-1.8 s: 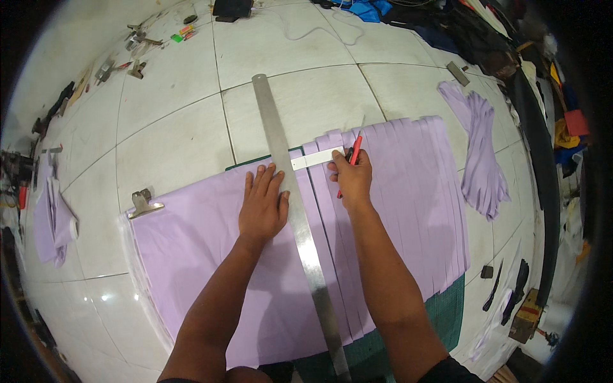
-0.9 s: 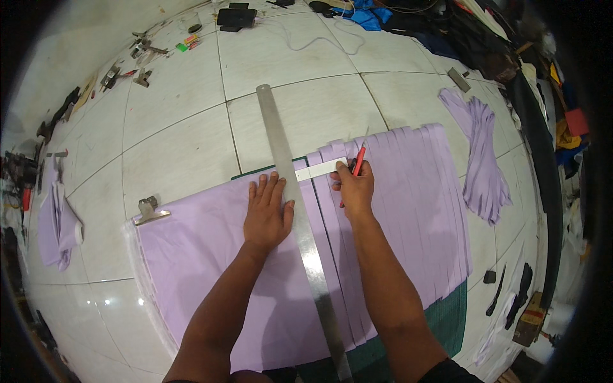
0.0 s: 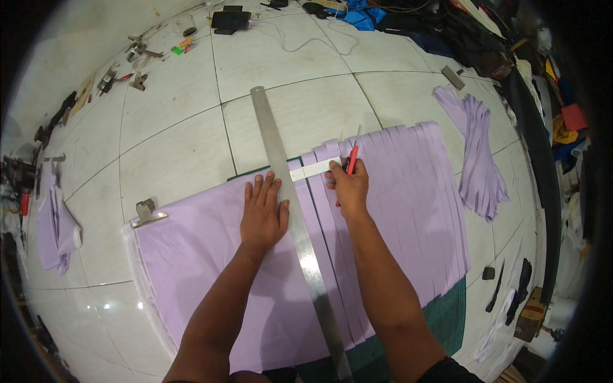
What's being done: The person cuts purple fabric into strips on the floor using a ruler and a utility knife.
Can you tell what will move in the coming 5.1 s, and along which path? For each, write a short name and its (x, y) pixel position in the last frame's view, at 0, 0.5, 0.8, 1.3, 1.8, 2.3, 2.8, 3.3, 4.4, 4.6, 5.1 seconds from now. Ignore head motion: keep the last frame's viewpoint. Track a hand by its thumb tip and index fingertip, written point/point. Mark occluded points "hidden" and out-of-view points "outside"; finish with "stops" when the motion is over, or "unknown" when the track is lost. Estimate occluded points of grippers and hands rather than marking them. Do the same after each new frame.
red utility knife: (352, 160) (378, 166) (434, 294) (398, 338) (389, 333) (411, 334) (387, 280) (304, 199) (315, 251) (336, 314) (355, 374)
small white measuring strip: (315, 169) (331, 171) (401, 292) (369, 343) (364, 340) (386, 335) (397, 336) stops
left hand: (283, 203)/(277, 180) (281, 200)/(274, 178) (281, 191)/(275, 171) (286, 217)/(273, 162) (282, 217)/(272, 159) (283, 221)/(271, 162) (278, 196)/(272, 164) (276, 194)/(277, 155) (276, 193)/(293, 157) (275, 189)/(292, 155) (272, 187)/(285, 149)
right hand: (333, 163)/(340, 164) (357, 168)/(362, 168) (421, 287)/(423, 284) (384, 338)/(387, 332) (378, 332)/(382, 327) (403, 330)/(406, 326) (378, 292)/(382, 283) (306, 219)/(313, 216) (316, 271)/(324, 265) (336, 331)/(343, 327) outside

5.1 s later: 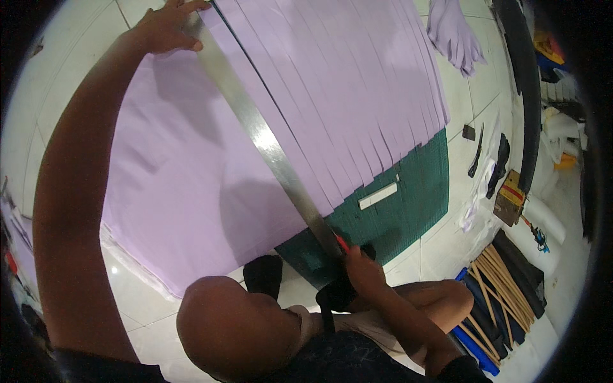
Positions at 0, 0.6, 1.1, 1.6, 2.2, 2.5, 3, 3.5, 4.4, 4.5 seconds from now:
red utility knife: (344, 246) (229, 39) (213, 30) (254, 87) (344, 245) (351, 220) (219, 31) (215, 25) (348, 252) (348, 253)
left hand: (194, 47)/(202, 6) (203, 51)/outside (203, 51)/outside (197, 50)/(216, 8) (197, 47)/(211, 3) (195, 50)/(209, 4) (205, 52)/outside (203, 51)/(216, 4) stops
right hand: (350, 260)/(356, 257) (235, 62)/(247, 59) (217, 48)/(229, 41) (262, 110)/(271, 99) (350, 256)/(355, 252) (349, 234)/(358, 226) (219, 54)/(234, 48) (223, 46)/(233, 37) (351, 260)/(357, 257) (356, 266)/(362, 263)

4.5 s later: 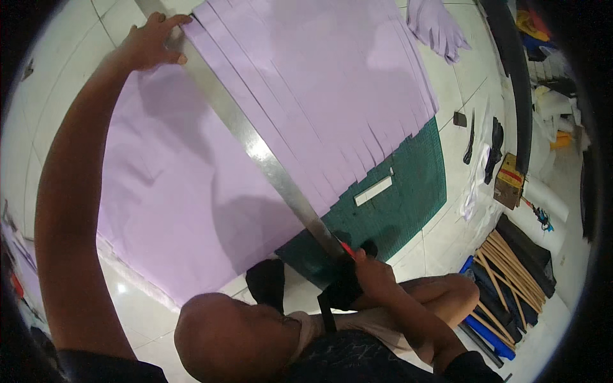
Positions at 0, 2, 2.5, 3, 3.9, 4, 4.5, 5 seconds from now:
long steel ruler: (239, 126) (245, 138) (232, 144) (230, 141) (236, 144) (236, 145) (238, 150) (268, 185)
red utility knife: (349, 251) (315, 226) (313, 235) (310, 230) (314, 226) (313, 226) (312, 228) (381, 196)
left hand: (173, 60)/(188, 18) (168, 75)/(154, 59) (160, 76)/(154, 62) (179, 88)/(158, 54) (189, 93)/(166, 66) (188, 94)/(166, 66) (191, 98)/(169, 68) (184, 96)/(165, 62)
right hand: (357, 263)/(363, 260) (307, 239)/(320, 225) (305, 248)/(316, 235) (301, 240)/(315, 228) (298, 240)/(316, 223) (299, 238)/(317, 223) (301, 239)/(314, 225) (375, 212)/(383, 197)

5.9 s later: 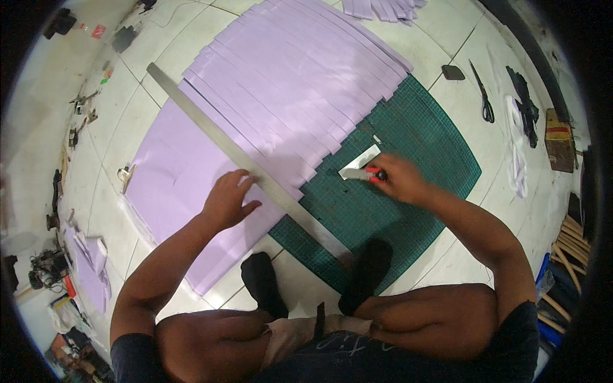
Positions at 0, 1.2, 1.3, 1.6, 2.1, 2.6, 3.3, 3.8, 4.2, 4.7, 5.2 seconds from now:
long steel ruler: (251, 170) (252, 160) (254, 160) (260, 163) (256, 160) (260, 162) (260, 162) (263, 151) stops
red utility knife: (374, 174) (315, 230) (316, 229) (385, 156) (362, 173) (345, 172) (344, 174) (363, 170) (280, 74) (220, 56) (221, 57)
small white measuring strip: (360, 161) (360, 161) (360, 161) (359, 162) (328, 183) (316, 187) (316, 187) (330, 192) (240, 93) (196, 77) (195, 77)
left hand: (256, 204)/(256, 178) (248, 184)/(240, 152) (251, 184)/(240, 153) (256, 182)/(241, 152) (255, 183)/(237, 147) (256, 183)/(238, 147) (256, 184)/(238, 148) (193, 115)/(182, 105) (190, 109)/(182, 101) stops
right hand: (375, 184)/(372, 169) (312, 238)/(321, 225) (312, 236)/(323, 224) (371, 156)/(389, 146) (343, 176)/(355, 171) (328, 178)/(342, 172) (328, 180)/(342, 172) (345, 170)/(351, 163) (261, 79)/(273, 77) (209, 65)/(218, 63) (209, 66)/(219, 64)

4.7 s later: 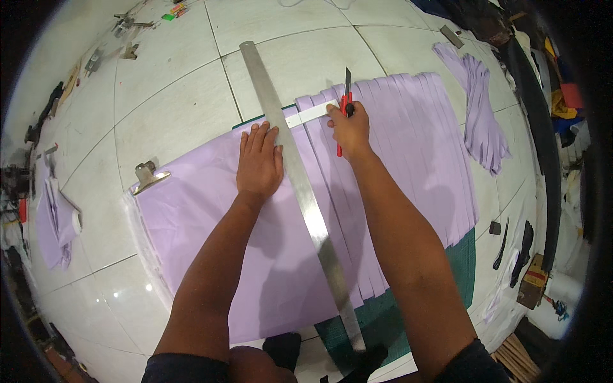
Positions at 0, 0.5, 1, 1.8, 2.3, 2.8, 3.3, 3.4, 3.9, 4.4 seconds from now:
red utility knife: (347, 106) (348, 108) (346, 109) (344, 108) (353, 107) (394, 227) (407, 297) (402, 295) (395, 293) (396, 291)
small white measuring strip: (311, 114) (312, 115) (311, 115) (311, 113) (312, 111) (354, 220) (379, 296) (374, 294) (368, 290) (368, 289)
left hand: (277, 147)/(275, 129) (279, 148)/(276, 129) (278, 148)/(276, 129) (280, 147)/(278, 128) (276, 147)/(274, 129) (274, 141)/(270, 123) (285, 181)/(271, 116) (283, 179)/(270, 116) unknown
right hand: (329, 107)/(337, 110) (330, 110)/(339, 112) (329, 109)/(338, 114) (328, 108)/(338, 114) (331, 103)/(340, 106) (380, 221)/(382, 217) (396, 294)/(399, 289) (392, 292)/(395, 287) (385, 290)/(390, 283) (385, 289)/(391, 281)

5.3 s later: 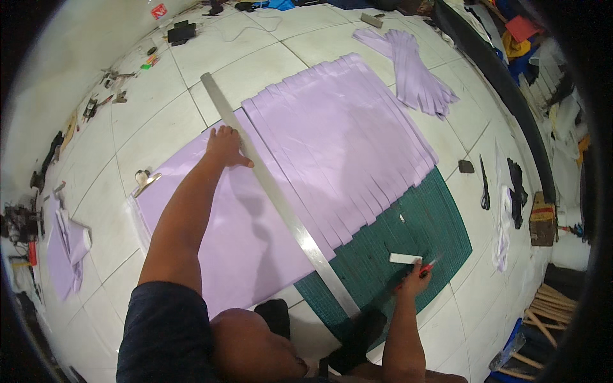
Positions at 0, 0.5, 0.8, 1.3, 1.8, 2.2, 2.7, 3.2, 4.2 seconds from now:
red utility knife: (425, 271) (445, 253) (373, 193) (243, 125) (242, 128) (280, 186) (347, 289) (338, 243) (239, 127)
left hand: (249, 168)/(232, 133) (254, 186)/(229, 138) (252, 190)/(231, 140) (257, 190)/(241, 140) (259, 189)/(239, 138) (257, 189)/(233, 137) (254, 187)/(233, 135) (240, 153)/(231, 137) (234, 145)/(233, 108)
right hand: (421, 260)/(423, 263) (444, 246)/(447, 249) (368, 201)/(371, 193) (244, 134)/(252, 133) (241, 136)/(251, 136) (284, 201)/(291, 196) (350, 298)/(358, 297) (339, 259)/(347, 252) (242, 141)/(249, 136)

